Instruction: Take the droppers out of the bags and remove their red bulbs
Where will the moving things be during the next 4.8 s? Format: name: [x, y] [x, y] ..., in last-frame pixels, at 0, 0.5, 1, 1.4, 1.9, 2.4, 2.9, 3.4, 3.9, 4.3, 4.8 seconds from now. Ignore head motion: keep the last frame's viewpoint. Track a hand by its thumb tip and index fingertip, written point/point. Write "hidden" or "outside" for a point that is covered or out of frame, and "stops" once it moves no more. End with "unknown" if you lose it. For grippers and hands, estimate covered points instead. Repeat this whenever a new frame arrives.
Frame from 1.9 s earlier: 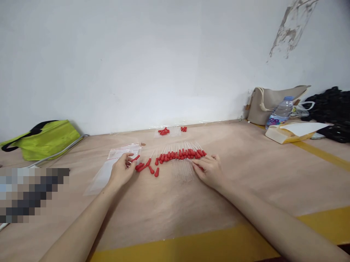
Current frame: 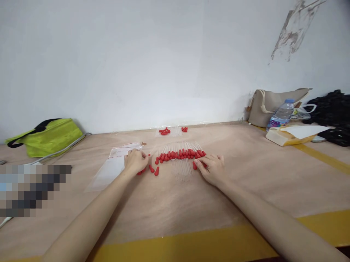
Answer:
red rubber bulb: [149, 156] [167, 175] [170, 180] [150, 163] [137, 162] hidden hidden hidden hidden hidden hidden
clear glass dropper tube: [155, 150] [178, 173] [179, 180] [183, 169] [173, 162] hidden hidden hidden hidden hidden hidden
red rubber bulb: [157, 161] [157, 161] [157, 161] [157, 161] [157, 161] [157, 161] [157, 161] [157, 159] [153, 158] [168, 175] [172, 181]
clear glass dropper tube: hidden hidden hidden hidden hidden hidden hidden [161, 151] [161, 153] [178, 175] [179, 181]
left hand: [149, 155]/[146, 159] [167, 177]/[165, 178] [168, 181]/[170, 180] [148, 164]/[152, 162] [137, 161]/[135, 160] [152, 170]/[153, 165] [151, 171]/[150, 170] [158, 160]/[154, 163] [150, 161]/[150, 163] [165, 178]/[167, 176] [170, 182]/[170, 183]
right hand: [197, 161]/[197, 162] [185, 178]/[180, 168] [184, 180]/[185, 182] [191, 171]/[188, 169] [176, 165]/[174, 166] [161, 181]/[170, 173] [191, 159]/[194, 161] [202, 157]/[204, 162] [198, 161]/[199, 153] [186, 177]/[182, 171] [184, 180]/[184, 182]

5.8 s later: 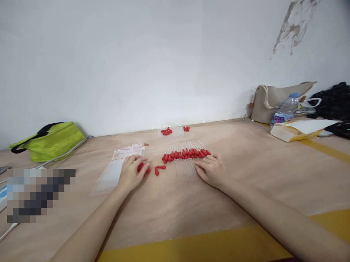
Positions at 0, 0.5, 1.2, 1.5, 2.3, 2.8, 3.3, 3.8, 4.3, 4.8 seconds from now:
red rubber bulb: [164, 157] [164, 157] [164, 157] [164, 157] [164, 157] [160, 158] [173, 173] [173, 175] [173, 179] [148, 158]
clear glass dropper tube: hidden hidden hidden hidden [169, 149] [166, 150] [183, 171] [181, 175] [181, 179] [194, 162]
left hand: [148, 165]/[148, 161] [161, 170]/[160, 171] [155, 171]/[156, 171] [156, 170]/[157, 168] [166, 159]/[163, 159] [158, 160]/[159, 162] [166, 175]/[169, 173] [173, 178]/[175, 173] [170, 178]/[171, 181] [146, 162]/[150, 158]
right hand: [198, 165]/[196, 166] [192, 175]/[195, 167] [203, 168]/[196, 165] [202, 165]/[198, 164] [213, 157]/[208, 155] [211, 155]/[207, 152] [189, 172]/[184, 167] [186, 175]/[184, 176] [187, 179]/[186, 180] [200, 162]/[196, 163]

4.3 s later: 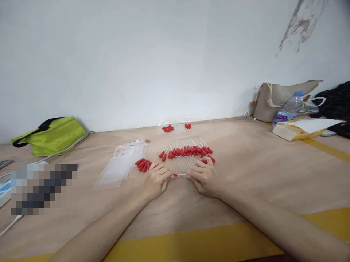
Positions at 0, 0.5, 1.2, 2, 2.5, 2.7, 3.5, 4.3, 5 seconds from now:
red rubber bulb: [175, 175] [151, 154] [141, 161] hidden hidden hidden hidden hidden hidden
clear glass dropper tube: [183, 175] [196, 159] [194, 166] hidden hidden hidden hidden hidden hidden
red rubber bulb: [161, 154] [161, 154] [161, 154] [163, 153] [174, 166] [177, 168] [162, 168] [139, 154] [135, 155]
clear glass dropper tube: [167, 146] [167, 146] [167, 146] [168, 146] [184, 164] [187, 168] [199, 159] [194, 166] hidden
left hand: [172, 174]/[173, 177] [149, 158]/[152, 154] [143, 159]/[141, 159] [163, 152]/[159, 156] [170, 169]/[170, 169] [173, 172]/[174, 171] [164, 168]/[165, 170] [139, 155]/[136, 153] [134, 152]/[136, 157]
right hand: [189, 175]/[188, 177] [202, 159]/[198, 160] [196, 166]/[198, 163] [204, 154]/[204, 153] [194, 168]/[191, 156] [191, 169]/[187, 164] [201, 160]/[199, 161] [195, 167]/[196, 162] [195, 165]/[198, 161]

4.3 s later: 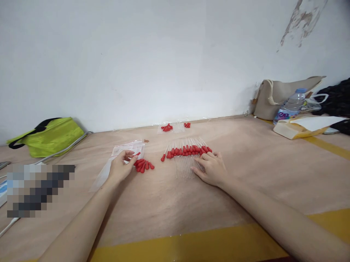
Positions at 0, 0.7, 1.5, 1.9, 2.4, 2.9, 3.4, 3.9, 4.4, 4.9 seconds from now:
red rubber bulb: [163, 158] [163, 158] [157, 153] [175, 172] [177, 174] [178, 177] [138, 149] [138, 155] [134, 158] hidden
clear glass dropper tube: [167, 148] [167, 148] [166, 146] [186, 173] [187, 174] [185, 177] [193, 158] [177, 163] [175, 167] hidden
left hand: [137, 156]/[134, 154] [132, 153]/[135, 157] [156, 157]/[155, 156] [172, 173]/[173, 171] [177, 177]/[178, 171] [173, 176]/[176, 177] [137, 153]/[140, 147] [139, 156]/[138, 156] [137, 155]/[137, 157] [170, 160]/[165, 158]
right hand: [194, 167]/[196, 162] [194, 166]/[197, 161] [205, 153]/[203, 154] [191, 172]/[186, 163] [189, 174]/[187, 174] [190, 177]/[191, 179] [197, 160]/[192, 158] [179, 162]/[179, 165] [171, 172]/[179, 168] [203, 154]/[201, 154]

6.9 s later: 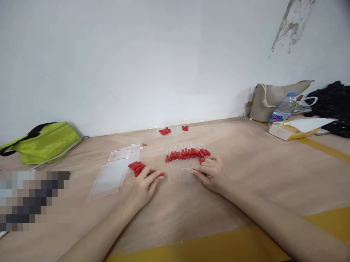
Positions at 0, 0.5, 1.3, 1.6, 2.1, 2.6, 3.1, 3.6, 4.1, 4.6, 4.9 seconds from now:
red rubber bulb: [162, 175] [138, 157] hidden hidden hidden hidden hidden hidden hidden hidden hidden
clear glass dropper tube: [188, 170] [175, 164] hidden hidden hidden hidden hidden hidden hidden hidden hidden
red rubber bulb: [167, 159] [167, 159] [167, 159] [167, 157] [162, 154] [175, 170] [177, 180] [174, 180] [136, 154] [135, 161] hidden
clear glass dropper tube: hidden hidden hidden [169, 149] [166, 146] [186, 171] [185, 180] [185, 180] [192, 161] [191, 169] hidden
left hand: [158, 176]/[162, 171] [140, 160]/[138, 159] [153, 165]/[151, 168] [168, 159]/[164, 163] [160, 156]/[160, 160] [169, 172]/[172, 171] [175, 179]/[176, 180] [168, 179]/[172, 181] [137, 156]/[138, 150] [142, 161]/[140, 162] [154, 161]/[153, 161]
right hand: [196, 171]/[194, 171] [177, 165]/[175, 167] [180, 158]/[183, 162] [201, 154]/[201, 157] [202, 160]/[200, 154] [192, 174]/[188, 167] [191, 180]/[190, 180] [195, 179]/[194, 180] [198, 164]/[193, 163] [193, 173]/[193, 168] [190, 174]/[192, 168]

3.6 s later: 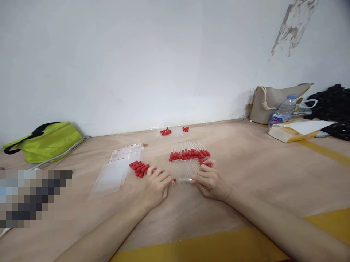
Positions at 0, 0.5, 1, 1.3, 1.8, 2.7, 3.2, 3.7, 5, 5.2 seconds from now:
red rubber bulb: [174, 180] [137, 154] [136, 161] hidden hidden hidden hidden hidden hidden hidden
clear glass dropper tube: [185, 180] [192, 162] [191, 170] hidden hidden hidden hidden hidden hidden hidden
red rubber bulb: [171, 159] [171, 159] [171, 159] [171, 159] [173, 156] [173, 175] [174, 181] [166, 178] [132, 163] [132, 162]
clear glass dropper tube: hidden hidden hidden hidden [175, 148] [183, 175] [182, 181] [188, 175] [172, 169] hidden
left hand: [168, 179]/[172, 181] [138, 156]/[139, 150] [143, 161]/[141, 162] [155, 161]/[154, 162] [173, 153]/[170, 157] [168, 178]/[172, 175] [175, 183]/[174, 183] [167, 180]/[170, 180] [133, 160]/[134, 163] [132, 158]/[133, 159]
right hand: [195, 179]/[194, 180] [198, 164]/[193, 164] [193, 173]/[193, 168] [191, 174]/[192, 169] [197, 164]/[196, 164] [188, 178]/[185, 172] [188, 180]/[187, 182] [195, 175]/[192, 176] [168, 177]/[175, 170] [183, 166]/[186, 162]

